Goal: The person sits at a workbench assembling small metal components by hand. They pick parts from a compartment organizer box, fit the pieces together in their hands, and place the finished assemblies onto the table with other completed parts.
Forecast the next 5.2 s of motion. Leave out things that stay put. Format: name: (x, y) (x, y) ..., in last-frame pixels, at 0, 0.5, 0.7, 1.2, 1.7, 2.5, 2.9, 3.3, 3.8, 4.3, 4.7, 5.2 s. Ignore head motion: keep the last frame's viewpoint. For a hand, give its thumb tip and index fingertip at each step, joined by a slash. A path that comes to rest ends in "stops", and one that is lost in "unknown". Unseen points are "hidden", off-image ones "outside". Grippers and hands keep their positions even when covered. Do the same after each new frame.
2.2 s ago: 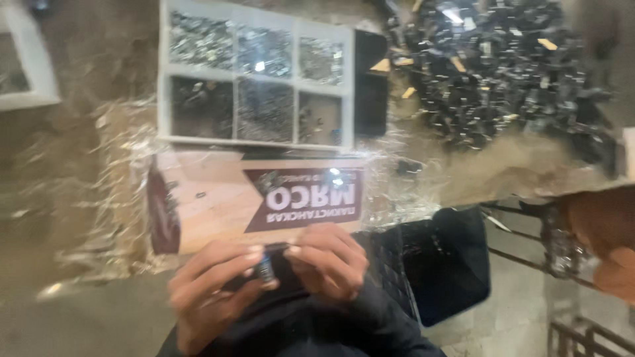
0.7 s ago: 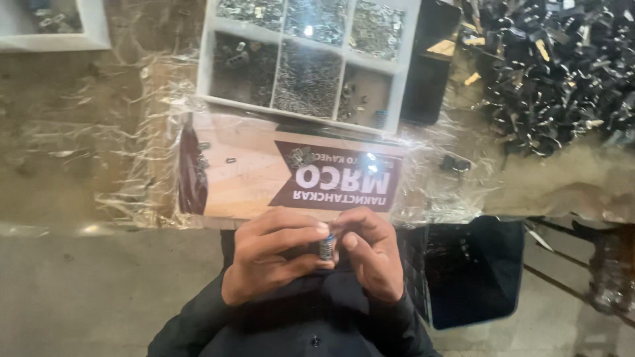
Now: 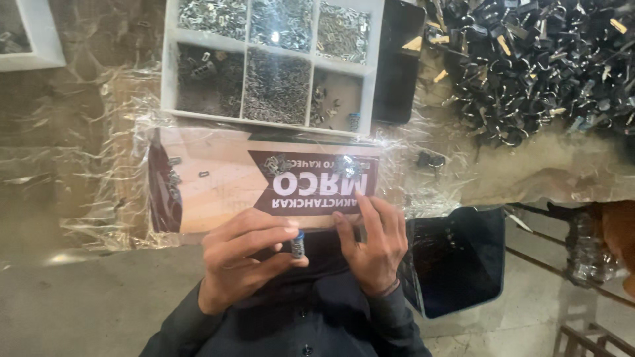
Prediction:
metal lock cylinder with blue cap: (298, 245) (306, 247) (316, 253) (300, 255) (292, 252) (249, 244) (246, 238) (251, 242) (269, 256) (272, 256) (295, 242) (320, 226)
left hand: (301, 258)/(292, 228) (309, 261)/(302, 230) (315, 268)/(311, 236) (304, 267)/(293, 240) (290, 264)/(284, 241) (259, 257)/(235, 230) (257, 251)/(232, 223) (261, 256)/(240, 229) (275, 271)/(258, 240) (281, 269)/(265, 239) (296, 260)/(294, 239) (309, 232)/(317, 217)
right hand: (339, 212)/(360, 192) (336, 233)/(335, 228) (329, 270)/(333, 267) (321, 259)/(330, 257) (308, 255)/(310, 249) (267, 206)/(275, 179) (265, 216)/(276, 196) (266, 229)/(277, 188) (292, 260)/(296, 260) (284, 261)/(289, 250) (304, 246)/(308, 232) (425, 172)/(440, 154)

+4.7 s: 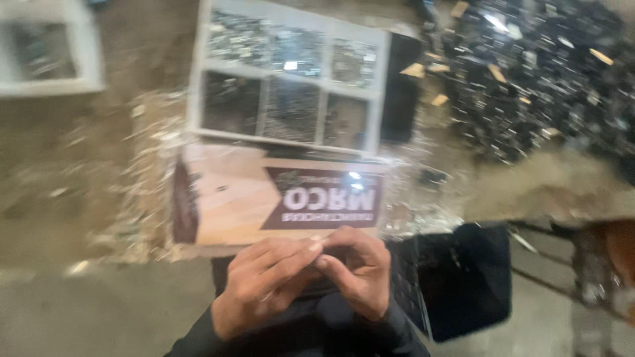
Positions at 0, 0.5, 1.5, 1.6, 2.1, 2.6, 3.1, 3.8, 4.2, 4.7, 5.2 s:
metal lock cylinder with blue cap: (313, 252) (337, 237) (344, 233) (331, 233) (288, 260) hidden hidden hidden hidden hidden hidden
black-headed keys on ring: (435, 178) (434, 178) (359, 233) (351, 230) (328, 236) hidden hidden hidden hidden hidden hidden
left hand: (314, 271)/(315, 249) (326, 244)/(335, 228) (339, 242)/(339, 226) (331, 241)/(325, 221) (239, 249)/(209, 216) (212, 200)/(152, 154) (201, 180)/(182, 141) (271, 161)/(260, 123) (331, 222)/(343, 196) (334, 162)/(337, 115) (355, 139)/(356, 103)
right hand: (319, 259)/(324, 245) (434, 188)/(448, 171) (355, 234)/(358, 217) (346, 237)/(351, 215) (317, 252)/(307, 240) (376, 144)/(395, 94) (393, 188)/(400, 157) (403, 167)/(409, 155) (369, 129)/(381, 128) (376, 92)/(378, 87) (357, 122)/(350, 100)

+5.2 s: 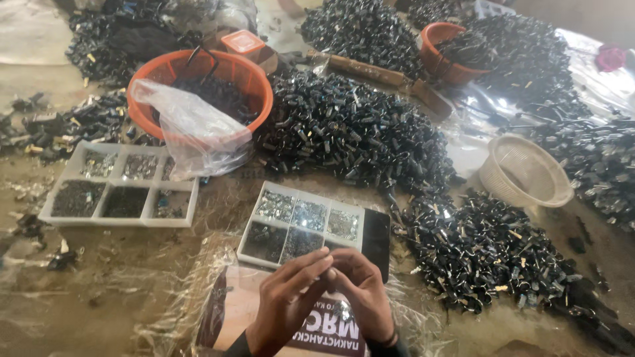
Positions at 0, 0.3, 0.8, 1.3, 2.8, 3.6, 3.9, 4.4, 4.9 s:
metal lock cylinder with blue cap: hidden (314, 269) (310, 230) (311, 230) (317, 234) (312, 232) stops
left hand: (327, 279)/(326, 258) (314, 275)/(314, 253) (304, 236)/(304, 215) (311, 232)/(305, 212) (315, 234)/(310, 214) (313, 231)/(308, 213) stops
right hand: (331, 271)/(328, 258) (317, 270)/(319, 252) (313, 226)/(314, 220) (317, 223)/(314, 227) (321, 221)/(321, 229) (316, 229)/(317, 231) (323, 220)/(323, 216) (318, 223)/(317, 221) (318, 226)/(317, 229)

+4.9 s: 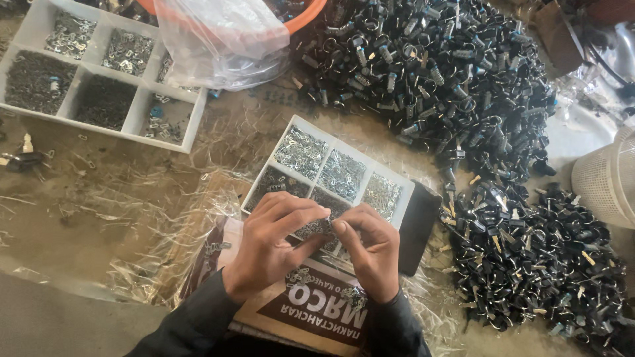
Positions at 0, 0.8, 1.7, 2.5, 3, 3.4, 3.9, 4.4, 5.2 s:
metal lock cylinder with blue cap: (326, 225) (323, 220) (326, 223) (329, 232) (321, 222) (320, 225) (323, 227) (315, 233) (297, 258)
left hand: (323, 237)/(323, 212) (319, 232)/(324, 207) (319, 235)/(329, 210) (326, 243)/(334, 218) (316, 233)/(319, 207) (317, 237)/(319, 213) (322, 237)/(322, 214) (316, 244)/(317, 217) (298, 268)/(294, 242)
right hand: (338, 225)/(335, 227) (332, 229)/(332, 221) (331, 231)/(332, 229) (332, 234)/(338, 229) (332, 211)/(334, 202) (338, 217)/(337, 221) (332, 228)/(333, 229) (360, 236)/(366, 223) (497, 281)/(502, 277)

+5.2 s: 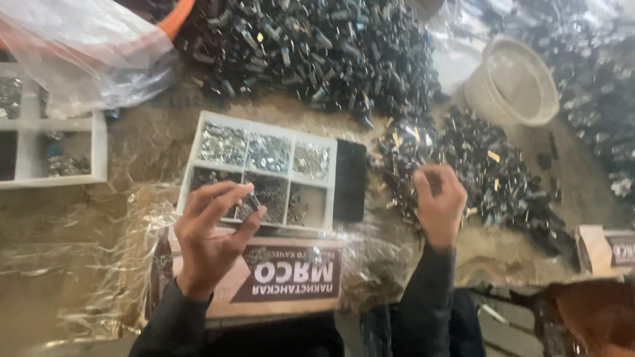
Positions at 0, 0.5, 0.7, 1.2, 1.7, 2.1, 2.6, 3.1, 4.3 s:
metal lock cylinder with blue cap: (253, 200) (254, 262) (284, 320) (218, 352) outside (193, 350) (213, 344) (174, 337) (242, 332)
black-headed keys on ring: (434, 182) (375, 256) stops
left hand: (257, 209)/(245, 186) (264, 268)/(255, 264) (287, 323)/(280, 309) (226, 355)/(200, 346) outside outside/(185, 336) (218, 356)/(205, 332) (185, 347)/(163, 326) (245, 346)/(234, 317)
right hand: (418, 174)/(422, 171) (385, 268)/(388, 254) (395, 275)/(401, 265) outside/(241, 336) (179, 344)/(182, 298) (230, 331)/(232, 327) (228, 332)/(222, 335) (198, 316)/(200, 301) (258, 330)/(259, 325)

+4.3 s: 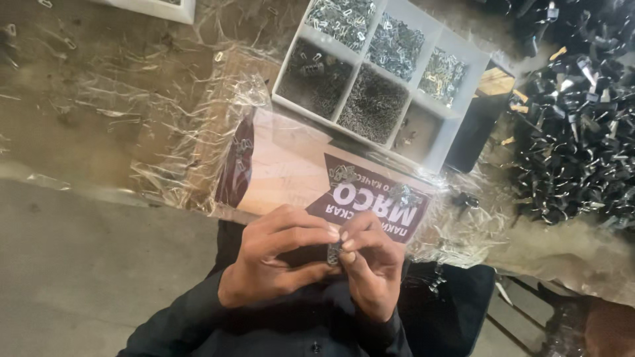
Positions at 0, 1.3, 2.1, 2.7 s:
metal lock cylinder with blue cap: (334, 253) (364, 249) (344, 263) (340, 306)
left hand: (332, 266)/(332, 234) (360, 261)/(365, 234) (343, 273)/(344, 247) (340, 314)/(342, 292)
right hand: (344, 253)/(347, 249) (377, 232)/(404, 218) (350, 270)/(349, 261) (324, 291)/(325, 283)

